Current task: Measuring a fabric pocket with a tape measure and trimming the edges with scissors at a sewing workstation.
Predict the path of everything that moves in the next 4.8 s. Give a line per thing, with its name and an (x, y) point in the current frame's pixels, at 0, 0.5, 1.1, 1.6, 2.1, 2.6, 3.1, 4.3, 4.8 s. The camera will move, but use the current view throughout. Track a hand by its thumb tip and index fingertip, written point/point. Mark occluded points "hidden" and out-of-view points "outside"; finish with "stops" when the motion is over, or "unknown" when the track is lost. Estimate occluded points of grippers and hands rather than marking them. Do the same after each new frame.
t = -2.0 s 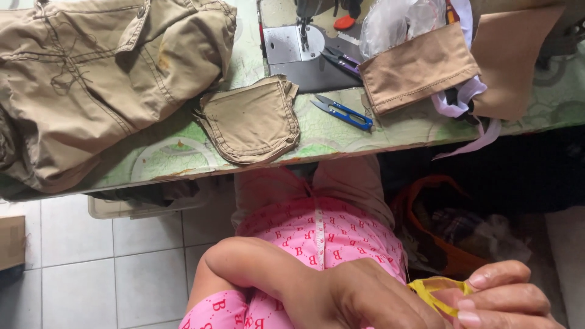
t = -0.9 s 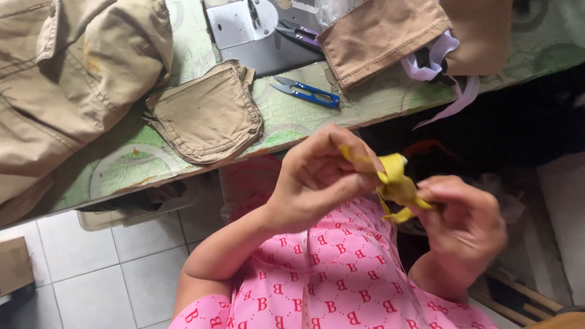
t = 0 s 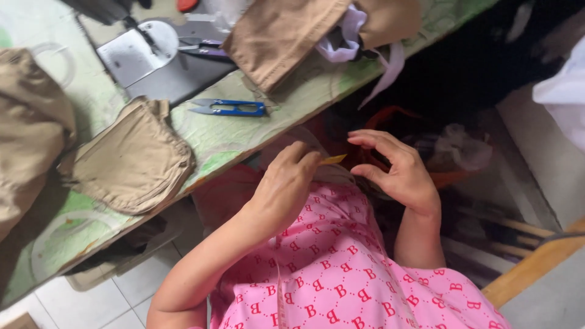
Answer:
yellow banana peel: (334, 160) (330, 174) (347, 144) (391, 212) (397, 245) hidden hidden hidden hidden
left hand: (315, 165)/(321, 163) (301, 169)/(308, 166) (355, 164)/(355, 164) (361, 127)/(353, 86) (360, 129)/(350, 96) (360, 124)/(351, 95) (349, 109)/(343, 86) (327, 122)/(324, 106) (351, 105)/(354, 109)
right hand: (349, 170)/(349, 140) (340, 210)/(315, 180) (346, 151)/(345, 140) (386, 209)/(386, 207) (393, 247)/(399, 244) (448, 274)/(454, 280) (454, 217)/(464, 224) (450, 220)/(466, 223) (415, 225)/(421, 229)

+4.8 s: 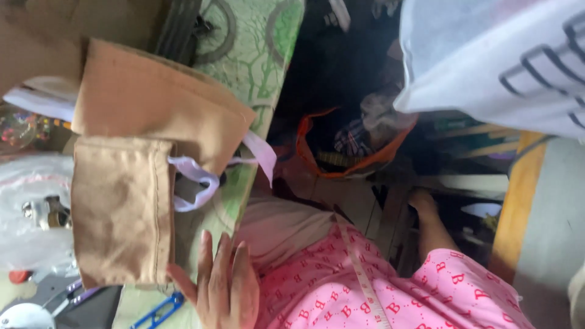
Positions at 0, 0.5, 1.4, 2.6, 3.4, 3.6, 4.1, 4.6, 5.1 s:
crumpled white plastic bag with scraps: (384, 113) (385, 111) (335, 175) hidden hidden hidden hidden hidden hidden
orange bag of fabric scraps: (349, 139) (349, 139) (349, 139) (349, 139) (372, 159) (369, 182) (359, 173) (357, 172) (362, 168)
plaid fabric scrap: (351, 138) (351, 138) (351, 138) (351, 138) (373, 171) (372, 203) (369, 191) (340, 205) (354, 218)
gray fabric scrap: hidden hidden hidden hidden (389, 144) (390, 178) (380, 161) hidden hidden
left hand: (243, 248)/(249, 246) (264, 274)/(258, 281) (321, 185)/(309, 179) (300, 214)/(297, 205) (335, 183)/(327, 164) (330, 174)/(320, 164) (316, 179)/(317, 154) (305, 179)/(310, 153) (319, 177)/(321, 160)
right hand: (400, 189)/(408, 185) (357, 136)/(374, 93) (337, 176)/(341, 159) (341, 82)/(355, 72) (347, 202)/(347, 197) (342, 208)/(343, 199) (380, 160)/(402, 145) (333, 201)/(340, 194) (331, 208)/(327, 193)

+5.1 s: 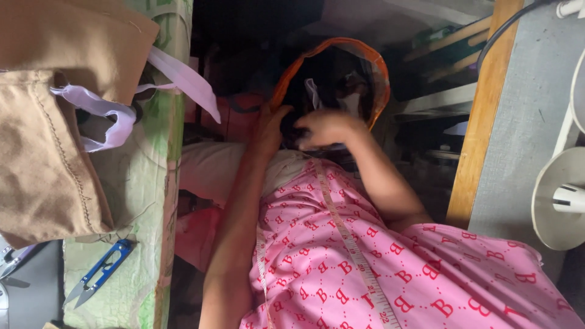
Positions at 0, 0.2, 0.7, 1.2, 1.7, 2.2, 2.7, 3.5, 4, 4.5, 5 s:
orange bag of fabric scraps: (331, 91) (330, 89) (330, 84) (322, 85) (327, 87) (321, 92) (322, 100) (306, 94) (295, 85) (300, 88) (300, 93)
white fabric scrap: (313, 94) (339, 123) (300, 123) (321, 135) (315, 139) (313, 152) (321, 141) (316, 141) (309, 148) (323, 141) (320, 138)
gray fabric scrap: hidden hidden (347, 73) (340, 61) (343, 73) (338, 76) (330, 82) (318, 93) (291, 107) (311, 105) (311, 94)
left hand: (287, 109)/(287, 91) (289, 105)/(290, 97) (303, 100)/(277, 98) (286, 123)/(286, 114) (283, 116)/(276, 107) (285, 123)/(280, 112) (276, 114)/(276, 119) (274, 115)/(272, 118) (274, 106)/(269, 117) (275, 115)/(268, 119) (275, 108)/(270, 118)
right hand: (302, 140)/(298, 127) (347, 85)/(344, 78) (293, 136)/(294, 128) (340, 75)/(337, 76) (296, 111)/(303, 102) (297, 128)/(297, 134) (346, 83)/(353, 73) (323, 106)/(326, 93) (299, 125)/(297, 113) (337, 68)/(334, 64) (337, 86)/(342, 87)

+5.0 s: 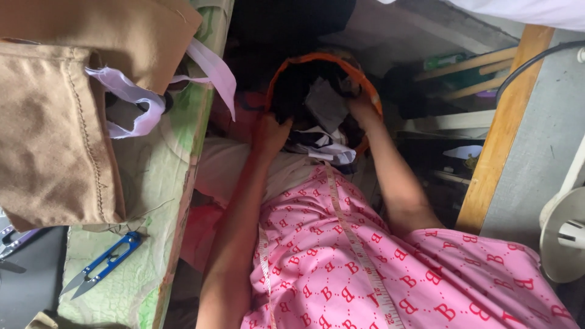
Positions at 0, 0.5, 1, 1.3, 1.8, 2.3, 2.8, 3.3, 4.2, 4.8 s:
orange bag of fabric scraps: (324, 105) (321, 99) (322, 99) (322, 102) (322, 101) (337, 95) (328, 94) stops
plaid fabric scrap: hidden hidden hidden hidden hidden (348, 128) (333, 137) (329, 136) (334, 134) (334, 135)
white fabric scrap: (329, 149) (323, 155) (324, 151) (325, 149) (346, 146) (365, 108) (364, 119) (368, 117) (381, 108) (401, 102)
gray fabric scrap: (325, 104) (314, 115) (308, 119) (316, 110) (322, 106) (328, 102) (334, 98) stops
left hand: (288, 114)/(281, 123) (306, 124)/(284, 122) (295, 126)/(280, 122) (295, 126)/(280, 121) (282, 108)/(282, 112) (290, 116)/(284, 108) (284, 117)/(284, 112) (285, 116)/(282, 114) (290, 114)/(283, 108) (287, 113)/(286, 115)
right hand: (347, 98)/(351, 99) (327, 121)/(335, 110) (320, 129)/(326, 115) (360, 103)/(361, 77) (300, 141)/(297, 105) (360, 80)/(373, 52) (353, 82)/(357, 44) (315, 112)/(320, 86) (370, 84)/(373, 77) (353, 74)/(351, 59)

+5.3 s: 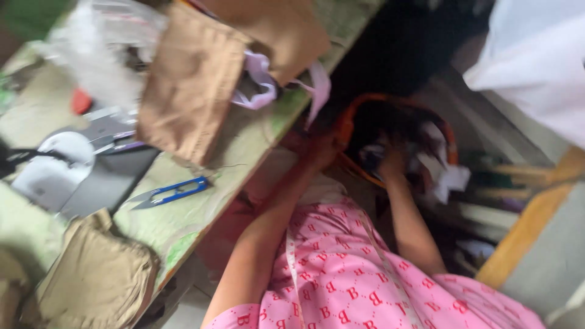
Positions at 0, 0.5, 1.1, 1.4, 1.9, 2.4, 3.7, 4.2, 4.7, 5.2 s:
orange bag of fabric scraps: (395, 144) (362, 152) (306, 210) stops
plaid fabric scrap: (372, 155) (380, 141) (389, 122) hidden hidden hidden hidden hidden hidden hidden
tan hemmed fabric cuff: (190, 84) (190, 84) (190, 84) (190, 84) (190, 84) (197, 96) (128, 304) (113, 321) (113, 312) (124, 302)
left hand: (342, 144)/(340, 138) (351, 119)/(362, 108) (310, 190)/(314, 188) (271, 244)/(269, 239) outside (149, 319)/(91, 307) outside outside outside outside
right hand: (376, 151)/(381, 129) (386, 115)/(387, 118) (404, 126)/(410, 108) (368, 143)/(361, 130) (172, 112)/(143, 116) (153, 80)/(149, 83) (131, 328)/(106, 323) (147, 283)/(132, 283) (97, 321)/(41, 325) (105, 276)/(103, 268)

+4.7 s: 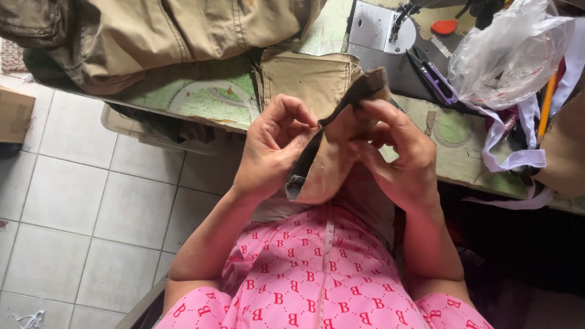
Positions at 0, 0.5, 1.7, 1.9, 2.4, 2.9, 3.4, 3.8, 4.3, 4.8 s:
tan hemmed fabric cuff: (334, 139) (364, 149) (442, 182) (427, 165) (267, 117) (186, 34) (243, 35) (240, 38) (241, 26) (241, 26)
khaki fabric pocket pieces: (306, 84) (306, 84) (306, 84) (306, 84) (306, 84) (301, 95) (340, 73) stops
khaki cargo trousers: (165, 35) (165, 35) (165, 35) (165, 35) (165, 35) (133, 25) (109, 26) (119, 30) stops
left hand: (317, 130)/(311, 122) (325, 129)/(339, 131) (427, 185)/(438, 154) (381, 209)/(383, 201) (274, 167)/(254, 104) (214, 48)/(205, 44) (251, 35)/(211, 70) (278, 88)/(256, 100) (321, 100)/(319, 111) (328, 88)/(323, 82)
right hand: (353, 136)/(366, 103) (422, 134)/(431, 130) (457, 166)/(472, 151) (443, 134)/(458, 109) (471, 143)/(471, 131) (341, 133)/(326, 122) (382, 94)/(377, 92) (362, 110)/(356, 104) (380, 116)/(366, 114) (380, 94)/(381, 91)

